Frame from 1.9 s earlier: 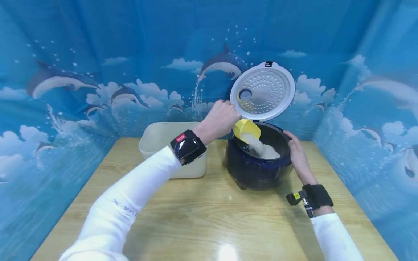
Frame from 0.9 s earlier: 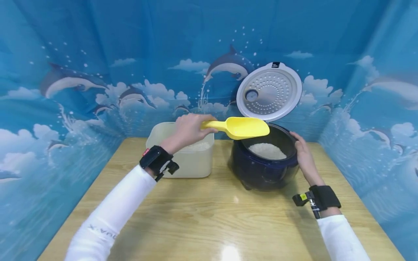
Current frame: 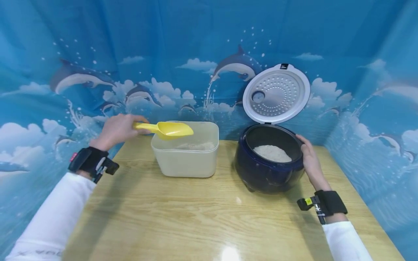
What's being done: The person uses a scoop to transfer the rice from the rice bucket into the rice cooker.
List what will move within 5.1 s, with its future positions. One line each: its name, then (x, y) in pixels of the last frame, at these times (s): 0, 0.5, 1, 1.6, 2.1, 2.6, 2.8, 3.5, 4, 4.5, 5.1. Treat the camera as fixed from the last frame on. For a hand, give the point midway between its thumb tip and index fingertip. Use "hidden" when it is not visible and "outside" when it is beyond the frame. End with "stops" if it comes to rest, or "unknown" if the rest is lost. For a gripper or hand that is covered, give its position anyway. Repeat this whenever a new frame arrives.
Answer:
yellow plastic rice scoop: (167, 130) (165, 141) (179, 146) (187, 147) (184, 144) (177, 140) (172, 138) (170, 135) (174, 133) (199, 127) (245, 130)
left hand: (148, 129) (157, 133) (171, 143) (179, 147) (174, 141) (160, 137) (155, 136) (151, 138) (154, 136) (178, 129) (226, 124)

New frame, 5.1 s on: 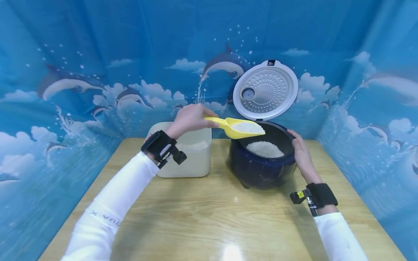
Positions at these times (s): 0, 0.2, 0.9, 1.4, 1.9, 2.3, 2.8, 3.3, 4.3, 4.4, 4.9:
yellow plastic rice scoop: (236, 128) (238, 126) (252, 117) (232, 116) (169, 125) (160, 140) (171, 146) (181, 148) (177, 144) (175, 143) (167, 137)
left hand: (217, 123) (225, 120) (241, 108) (209, 116) (149, 125) (146, 133) (162, 145) (171, 148) (163, 141) (161, 140) (148, 138)

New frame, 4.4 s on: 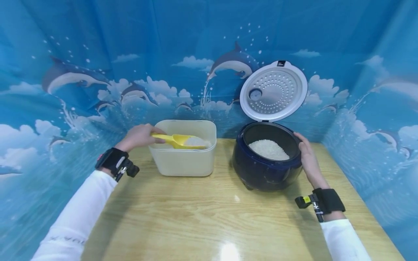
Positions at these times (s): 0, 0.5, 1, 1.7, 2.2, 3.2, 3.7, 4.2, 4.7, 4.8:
yellow plastic rice scoop: (180, 141) (171, 136) (167, 135) (190, 127) (236, 124) (262, 134) (254, 129) (207, 124) (162, 130) (161, 134)
left hand: (165, 138) (153, 136) (148, 138) (169, 127) (213, 120) (254, 119) (234, 124) (185, 124) (146, 128) (147, 130)

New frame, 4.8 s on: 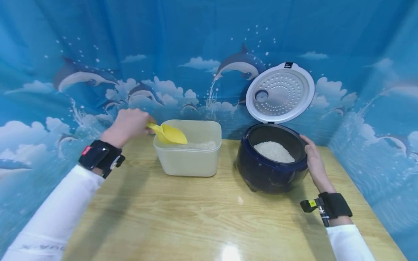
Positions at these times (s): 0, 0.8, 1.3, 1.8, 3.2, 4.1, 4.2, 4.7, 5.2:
yellow plastic rice scoop: (167, 133) (182, 146) (188, 147) (190, 146) (178, 134) (205, 125) (215, 123) (248, 125) (256, 126)
left hand: (154, 129) (173, 145) (178, 146) (181, 145) (158, 135) (185, 124) (194, 122) (231, 118) (252, 109)

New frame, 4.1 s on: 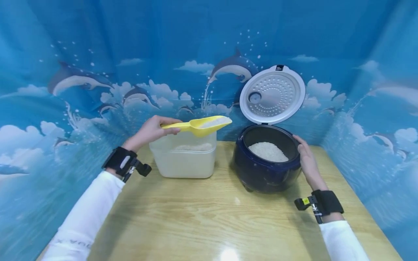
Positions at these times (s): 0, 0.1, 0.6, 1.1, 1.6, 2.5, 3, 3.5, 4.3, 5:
yellow plastic rice scoop: (201, 127) (210, 125) (242, 125) (250, 127) (258, 127) (172, 130) (163, 142) (176, 148) (186, 150) (184, 144)
left hand: (180, 126) (189, 124) (225, 119) (246, 110) (241, 121) (154, 129) (155, 135) (168, 146) (176, 147) (171, 142)

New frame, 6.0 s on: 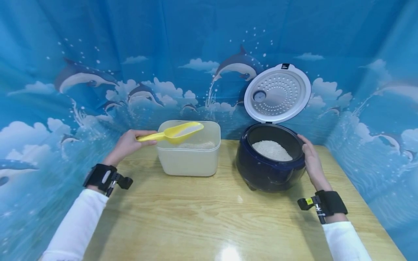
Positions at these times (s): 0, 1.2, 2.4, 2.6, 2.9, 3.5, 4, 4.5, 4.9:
yellow plastic rice scoop: (174, 134) (248, 125) (239, 120) (211, 118) (184, 127) (168, 142) (184, 145) (192, 147) (191, 146)
left hand: (156, 136) (228, 119) (216, 119) (190, 120) (164, 127) (156, 132) (176, 142) (182, 146) (183, 145)

